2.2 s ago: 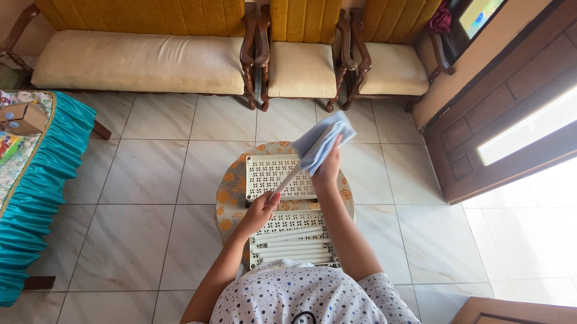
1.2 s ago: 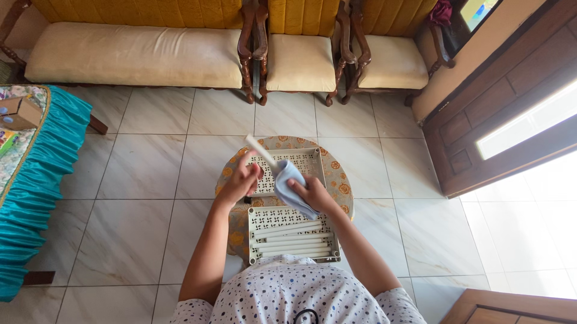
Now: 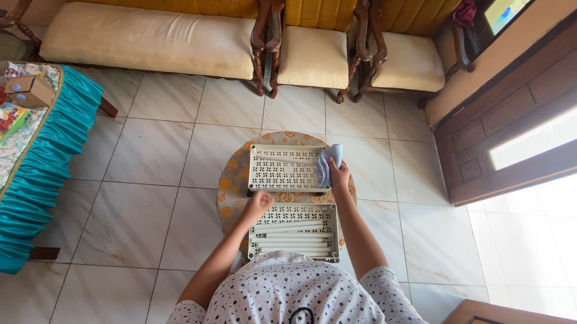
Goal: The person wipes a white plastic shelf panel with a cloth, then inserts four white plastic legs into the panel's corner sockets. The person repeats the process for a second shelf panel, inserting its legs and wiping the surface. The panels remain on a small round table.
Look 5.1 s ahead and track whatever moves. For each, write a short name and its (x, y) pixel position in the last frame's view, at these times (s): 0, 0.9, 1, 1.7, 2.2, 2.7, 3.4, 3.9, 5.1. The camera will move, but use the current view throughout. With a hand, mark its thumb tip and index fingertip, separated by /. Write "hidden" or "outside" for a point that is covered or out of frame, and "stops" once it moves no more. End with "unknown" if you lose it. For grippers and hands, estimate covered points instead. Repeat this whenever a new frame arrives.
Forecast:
light blue cloth: (329, 164) (316, 180) (318, 179) (325, 169) (327, 151) (323, 152) (285, 191) (311, 187) (300, 201)
white plastic leg tube: (288, 162) (285, 175) stops
white plastic leg tube: (290, 225) (295, 230) (294, 230) (294, 205) (296, 178) (303, 174) (278, 183) (279, 181) (267, 177)
left hand: (277, 198)/(271, 195) (275, 235)/(275, 227) (275, 235)/(274, 226) (277, 215)/(272, 214) (276, 195)/(273, 195) (286, 194)/(286, 199) (263, 170)/(266, 170) (246, 167)/(249, 176) (240, 179)/(239, 184)
right hand: (330, 155)/(328, 159) (316, 168)/(319, 176) (318, 168)/(321, 176) (326, 161)/(328, 161) (332, 148)/(329, 147) (335, 153)/(323, 149) (282, 189)/(285, 184) (308, 191)/(312, 179) (300, 196)/(300, 197)

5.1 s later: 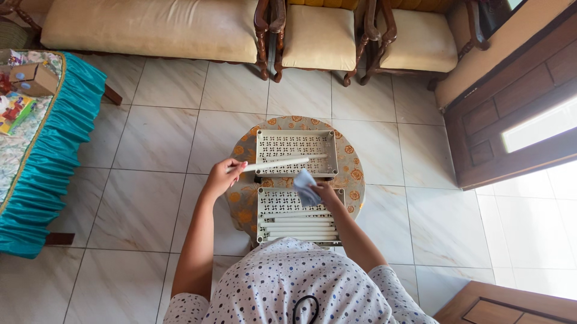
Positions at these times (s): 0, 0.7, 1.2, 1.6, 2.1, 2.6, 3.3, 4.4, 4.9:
light blue cloth: (307, 187) (308, 206) stops
white plastic leg tube: (273, 164) (256, 156) (261, 148) (269, 147) (268, 163) (261, 171) (262, 168) (261, 171) (259, 162)
left hand: (245, 166)/(245, 170) (255, 138)/(252, 143) (268, 133)/(262, 135) (247, 141)/(248, 140) (260, 170)/(258, 166) (271, 180)/(264, 168) (273, 175)/(266, 168) (272, 175)/(265, 163) (273, 178)/(268, 173)
right hand: (306, 182)/(306, 183) (287, 186)/(287, 173) (263, 161)/(265, 152) (265, 146)/(271, 139) (268, 161)/(271, 157) (257, 173)/(260, 162) (258, 170)/(261, 167) (257, 173)/(260, 168) (256, 152)/(258, 170)

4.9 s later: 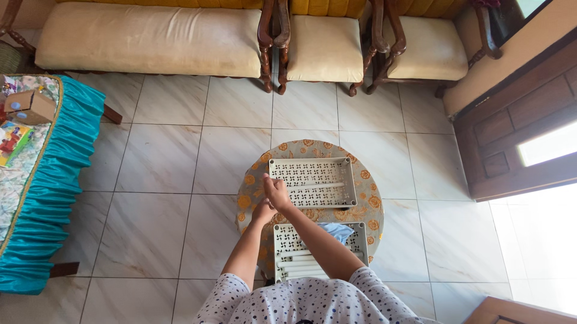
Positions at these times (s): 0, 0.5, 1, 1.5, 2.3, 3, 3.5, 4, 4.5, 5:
white plastic leg tube: (312, 185) (312, 185) (312, 185) (311, 181) (304, 180) (321, 183) (356, 181) (362, 186) (355, 188) (355, 187)
left hand: (283, 203)/(277, 196) (283, 204)/(275, 191) (283, 205)/(277, 202) (281, 202)/(271, 184) (280, 197)/(272, 195) (276, 190)/(269, 194) (302, 202)/(299, 202) (303, 204)/(303, 193) (305, 207)/(303, 193) (298, 194)/(291, 192)
right hand: (266, 178)/(268, 197) (262, 186)/(266, 202) (264, 183)/(269, 200) (292, 175)/(292, 171) (298, 180)/(299, 175) (326, 173)/(328, 169) (368, 168)/(371, 167) (367, 175)/(374, 175) (354, 179)/(359, 176) (357, 181)/(359, 179)

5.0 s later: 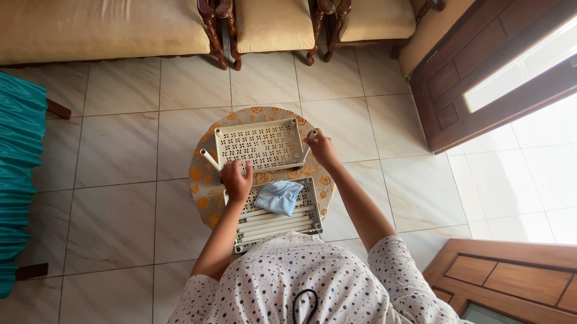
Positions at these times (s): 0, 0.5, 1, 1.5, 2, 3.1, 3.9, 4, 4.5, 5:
light blue cloth: (279, 197) (279, 197) (279, 197) (279, 197) (279, 197) (279, 197) (282, 197) (283, 196) (287, 183) (305, 110)
white plastic leg tube: (307, 147) (313, 148) (314, 150) (312, 147) (315, 140) (321, 132) (323, 140) stops
white plastic leg tube: (211, 161) (210, 159) (212, 162) (224, 155) stops
white plastic leg tube: hidden hidden hidden hidden hidden hidden (279, 212) (279, 212) (278, 202) (271, 148)
left hand: (250, 160)/(243, 159) (207, 139)/(214, 149) (208, 145)/(213, 158) (238, 153)/(216, 154) (264, 168)/(259, 172) (266, 177)/(258, 169) (274, 214)/(266, 199) (273, 222)/(266, 204) (272, 203)/(267, 197) (254, 170)/(252, 173)
right hand: (307, 140)/(310, 137) (312, 125)/(310, 140) (308, 132)/(310, 146) (305, 131)/(306, 145) (314, 131)/(318, 143) (322, 129)/(311, 139) (287, 190)/(286, 178) (288, 188)/(288, 179) (295, 176)/(297, 169) (316, 121)/(323, 121)

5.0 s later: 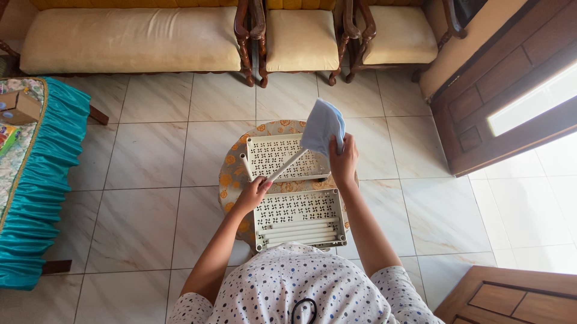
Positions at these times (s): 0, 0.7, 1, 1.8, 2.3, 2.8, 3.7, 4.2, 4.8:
light blue cloth: (323, 128) (307, 123) (312, 121) (311, 121) (309, 125) (296, 171) (310, 138) (302, 144) (296, 182)
white plastic leg tube: (288, 163) (296, 149) (299, 151) (301, 146) (315, 118) (284, 141) (303, 131) (302, 126) (282, 166)
left hand: (270, 183)/(269, 186) (280, 174)/(286, 184) (284, 173)/(290, 184) (287, 164)/(295, 179) (290, 165)/(299, 179) (273, 152)/(272, 143) (283, 171)/(283, 177) (287, 169)/(290, 182) (280, 165)/(288, 155)
right hand: (333, 139)/(339, 139) (323, 111)/(321, 109) (324, 104)/(319, 103) (321, 108)/(303, 117) (323, 114)/(310, 120) (292, 163)/(292, 161) (313, 131)/(309, 131) (296, 143)/(300, 138) (284, 188)/(286, 174)

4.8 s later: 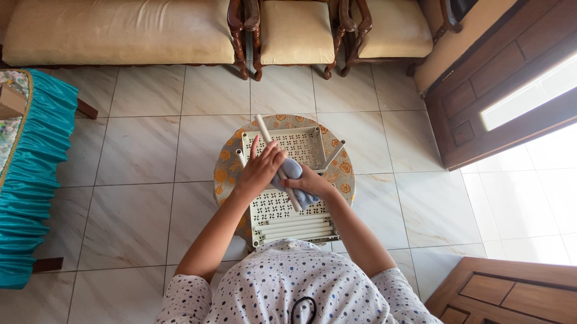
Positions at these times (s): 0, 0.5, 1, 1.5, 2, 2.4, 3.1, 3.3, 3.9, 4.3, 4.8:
light blue cloth: (293, 179) (302, 202) (299, 197) (303, 193) stops
white plastic leg tube: (334, 155) (334, 155) (334, 155) (334, 154) (333, 154) (326, 163) (285, 179) (284, 178) (256, 173) stops
white plastic leg tube: (242, 159) (242, 159) (240, 162) (243, 162) (240, 142) (237, 100) stops
white plastic leg tube: (278, 162) (226, 142) (228, 152) (232, 148) (225, 137) (229, 161) (274, 169) (279, 168) (257, 153) (254, 153) (251, 155)
white perforated shelf panel: (283, 151) (283, 151) (283, 151) (285, 151) (287, 143) (290, 141) (280, 141) (277, 142) (275, 142) (271, 138) (271, 135)
left hand: (276, 161)/(284, 151) (230, 145)/(227, 144) (244, 157)/(237, 158) (245, 155)/(237, 159) (240, 141)/(235, 138) (242, 156)/(244, 161) (286, 170)/(285, 163) (283, 166)/(284, 154) (264, 156)/(267, 152) (261, 155)/(259, 152) (258, 159)/(251, 158)
right hand: (280, 185)/(282, 170) (287, 210)/(292, 194) (299, 190)/(306, 182) (333, 148)/(336, 145) (334, 148)/(336, 149) (323, 157)/(329, 161) (284, 172)/(291, 171) (284, 175)/(284, 170) (288, 173)/(288, 167) (294, 162)/(295, 162) (293, 152)/(297, 152)

